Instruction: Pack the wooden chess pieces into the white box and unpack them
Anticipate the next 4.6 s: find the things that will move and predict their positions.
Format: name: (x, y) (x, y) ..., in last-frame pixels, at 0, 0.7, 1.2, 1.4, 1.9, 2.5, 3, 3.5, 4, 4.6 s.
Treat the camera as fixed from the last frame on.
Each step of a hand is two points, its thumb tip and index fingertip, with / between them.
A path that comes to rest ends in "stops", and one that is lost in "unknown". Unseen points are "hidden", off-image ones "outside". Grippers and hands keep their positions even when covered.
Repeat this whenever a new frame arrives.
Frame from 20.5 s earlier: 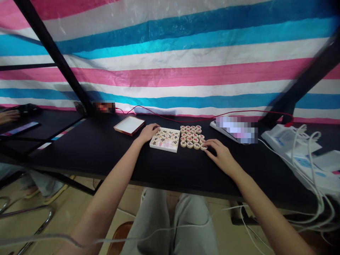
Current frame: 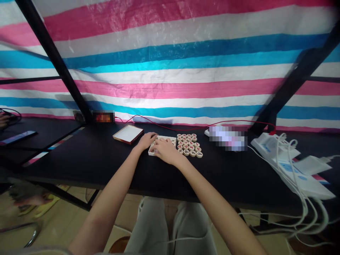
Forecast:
round wooden chess piece: (152, 150) (154, 150) (165, 142) (178, 151) (179, 158) (182, 156) hidden hidden hidden (181, 156)
round wooden chess piece: (172, 151) (172, 151) (172, 151) (172, 151) (172, 151) (172, 151) (172, 151) (171, 150) (180, 149) (188, 158)
right hand: (155, 151)/(153, 152) (154, 151)/(152, 150) (161, 148)/(162, 144) (176, 154)/(177, 150) (180, 161)/(180, 157) (183, 159)/(182, 155) (170, 153)/(171, 150) (172, 152)/(171, 148) (178, 150)/(180, 147) (189, 160)/(189, 156)

